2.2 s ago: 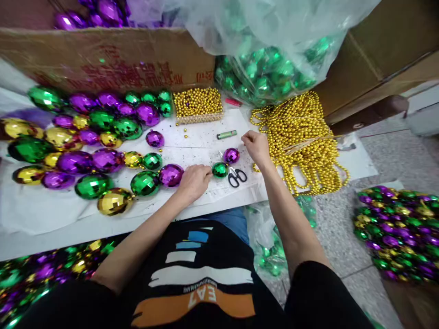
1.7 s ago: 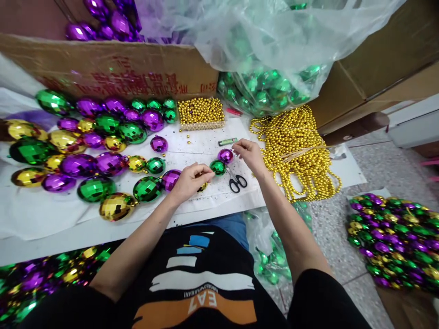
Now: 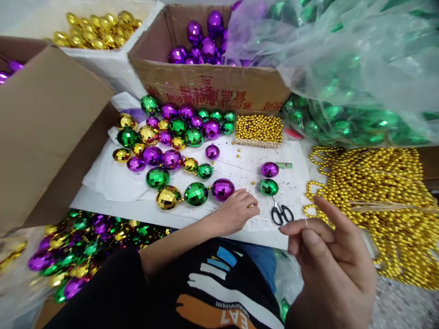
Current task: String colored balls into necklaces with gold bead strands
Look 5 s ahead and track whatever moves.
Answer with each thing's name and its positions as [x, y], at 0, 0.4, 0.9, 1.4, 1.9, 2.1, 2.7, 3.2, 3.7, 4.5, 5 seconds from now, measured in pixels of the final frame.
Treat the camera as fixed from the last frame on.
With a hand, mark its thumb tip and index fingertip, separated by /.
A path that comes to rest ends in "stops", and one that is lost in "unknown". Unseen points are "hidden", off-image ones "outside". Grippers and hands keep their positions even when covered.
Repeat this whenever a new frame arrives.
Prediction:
long thin threading needle: [237, 166] [237, 166] hidden hidden [219, 211] [221, 219] [221, 219] [218, 219] hidden hidden hidden
left hand: [251, 211]/[255, 214] [260, 205]/[267, 199] [250, 168]/[254, 169] [250, 170]/[250, 173] [269, 191]/[275, 188] [258, 201]/[263, 195] [249, 209]/[252, 201] [246, 207]/[252, 203] [242, 212]/[252, 213] [246, 194]/[258, 202] [261, 197]/[262, 205]

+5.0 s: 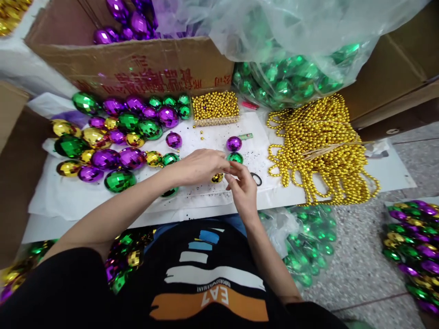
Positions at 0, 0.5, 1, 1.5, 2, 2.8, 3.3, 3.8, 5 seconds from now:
small green faceted ball: [235, 159] [235, 159] [235, 159] [235, 159] [235, 159] [235, 159] [235, 159] [234, 163] [207, 133]
long thin threading needle: hidden [233, 155] [237, 168] [225, 168] [225, 168] [236, 158] [246, 156] [246, 159] [220, 167]
tiny gold bead: [221, 160] [221, 160] [216, 152] [211, 142] [210, 141] [225, 169] [235, 187] hidden hidden
left hand: [222, 170]/[226, 178] [200, 111]/[203, 110] [219, 161]/[222, 160] [209, 141]/[211, 137] [207, 142]/[210, 139] [240, 152]/[237, 153] [238, 150]/[225, 159] [239, 165]/[228, 166] [206, 134]/[206, 131]
right hand: [228, 174]/[228, 165] [241, 177]/[243, 177] [240, 185]/[240, 187] [238, 188]/[238, 190] [238, 187]/[238, 189] [240, 173]/[238, 165] [243, 178]/[240, 179] [242, 182]/[239, 182] [230, 191]/[225, 188]

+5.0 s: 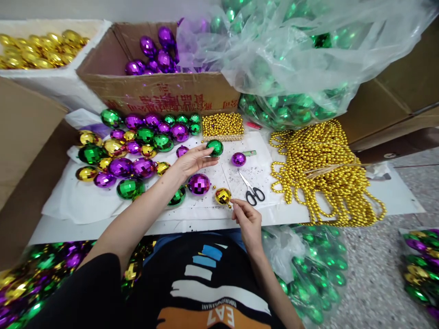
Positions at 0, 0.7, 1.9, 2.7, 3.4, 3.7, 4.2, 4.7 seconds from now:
small green faceted ball: [215, 148] [223, 158] [229, 166] [244, 185] [230, 185] [232, 185] [230, 184] [237, 191]
long thin threading needle: [226, 180] [229, 181] hidden [240, 171] [222, 167] [223, 167] [223, 167] [228, 162]
tiny gold bead: [209, 152] [209, 152] [209, 152] [209, 152] [214, 148] [216, 151] [219, 156] [230, 172]
left hand: [214, 149]/[214, 147] [222, 165]/[221, 152] [226, 165]/[229, 155] [200, 149]/[206, 150] [212, 148]/[213, 145] [212, 151]/[215, 148] [217, 156]/[217, 153] [230, 150]/[227, 152]
right hand: [234, 204]/[230, 201] [234, 200]/[230, 196] [234, 186]/[232, 187] [244, 195]/[242, 197] [236, 196]/[233, 197] [237, 196]/[234, 197] [235, 195]/[233, 196] [243, 191]/[243, 185]

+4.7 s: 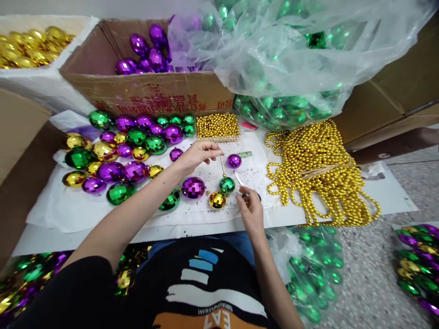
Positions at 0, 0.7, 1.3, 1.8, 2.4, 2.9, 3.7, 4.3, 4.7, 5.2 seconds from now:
small purple faceted ball: [234, 162] [234, 162] [233, 155] [208, 142] [212, 143] [218, 148] [227, 164] [227, 171] [228, 163] [232, 179]
long thin threading needle: [222, 165] [237, 168] [245, 161] [228, 171] [226, 172] [228, 170] [223, 155] [226, 150] [234, 140] [249, 120]
left hand: [223, 153]/[220, 155] [237, 139]/[235, 147] [237, 150]/[235, 154] [204, 136]/[208, 138] [208, 142]/[210, 141] [218, 151]/[216, 140] [222, 151]/[220, 152] [225, 136]/[222, 139] [234, 172]/[235, 157] [236, 172]/[234, 172]
right hand: [238, 194]/[239, 188] [238, 177]/[237, 180] [246, 176]/[244, 180] [237, 186]/[234, 184] [233, 186]/[230, 184] [233, 184]/[231, 183] [230, 176]/[233, 174] [229, 161]/[227, 163] [230, 154]/[230, 158] [240, 147]/[241, 152]

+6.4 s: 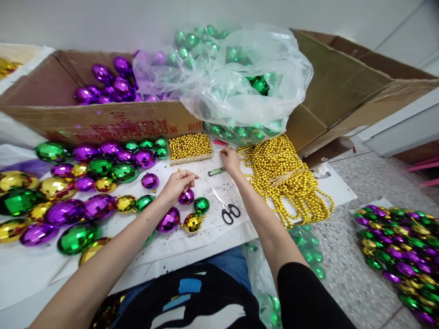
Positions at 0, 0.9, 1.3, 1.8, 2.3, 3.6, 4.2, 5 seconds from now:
small purple faceted ball: [186, 196] [188, 196] [185, 201] [182, 203] [185, 201] hidden [194, 189] hidden
left hand: [199, 175]/[197, 179] [203, 174]/[198, 176] [201, 179]/[200, 182] [200, 183]/[202, 185] [202, 183]/[202, 186] [203, 188]/[207, 190] [201, 183]/[203, 183] [199, 193]/[203, 196]
right hand: [223, 153]/[219, 153] [215, 174]/[213, 175] [207, 183]/[206, 187] [200, 184]/[200, 188] [201, 186]/[200, 189] [209, 186]/[203, 182] [214, 184]/[212, 189] [202, 196]/[196, 196]

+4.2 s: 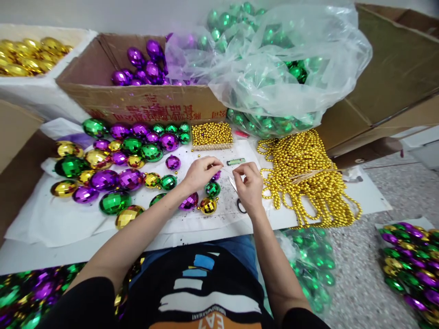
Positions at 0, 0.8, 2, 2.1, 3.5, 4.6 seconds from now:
small purple faceted ball: [215, 174] hidden [218, 187] [219, 186] hidden [222, 183]
left hand: [223, 168]/[224, 169] [218, 178]/[222, 181] [225, 172]/[221, 172] [224, 173]/[222, 173] [219, 179]/[223, 181] [226, 179]/[222, 180]
right hand: [236, 171]/[233, 175] [222, 181]/[216, 180] [227, 173]/[224, 175] [228, 174]/[224, 176] [224, 180]/[220, 181] [228, 180]/[223, 179]

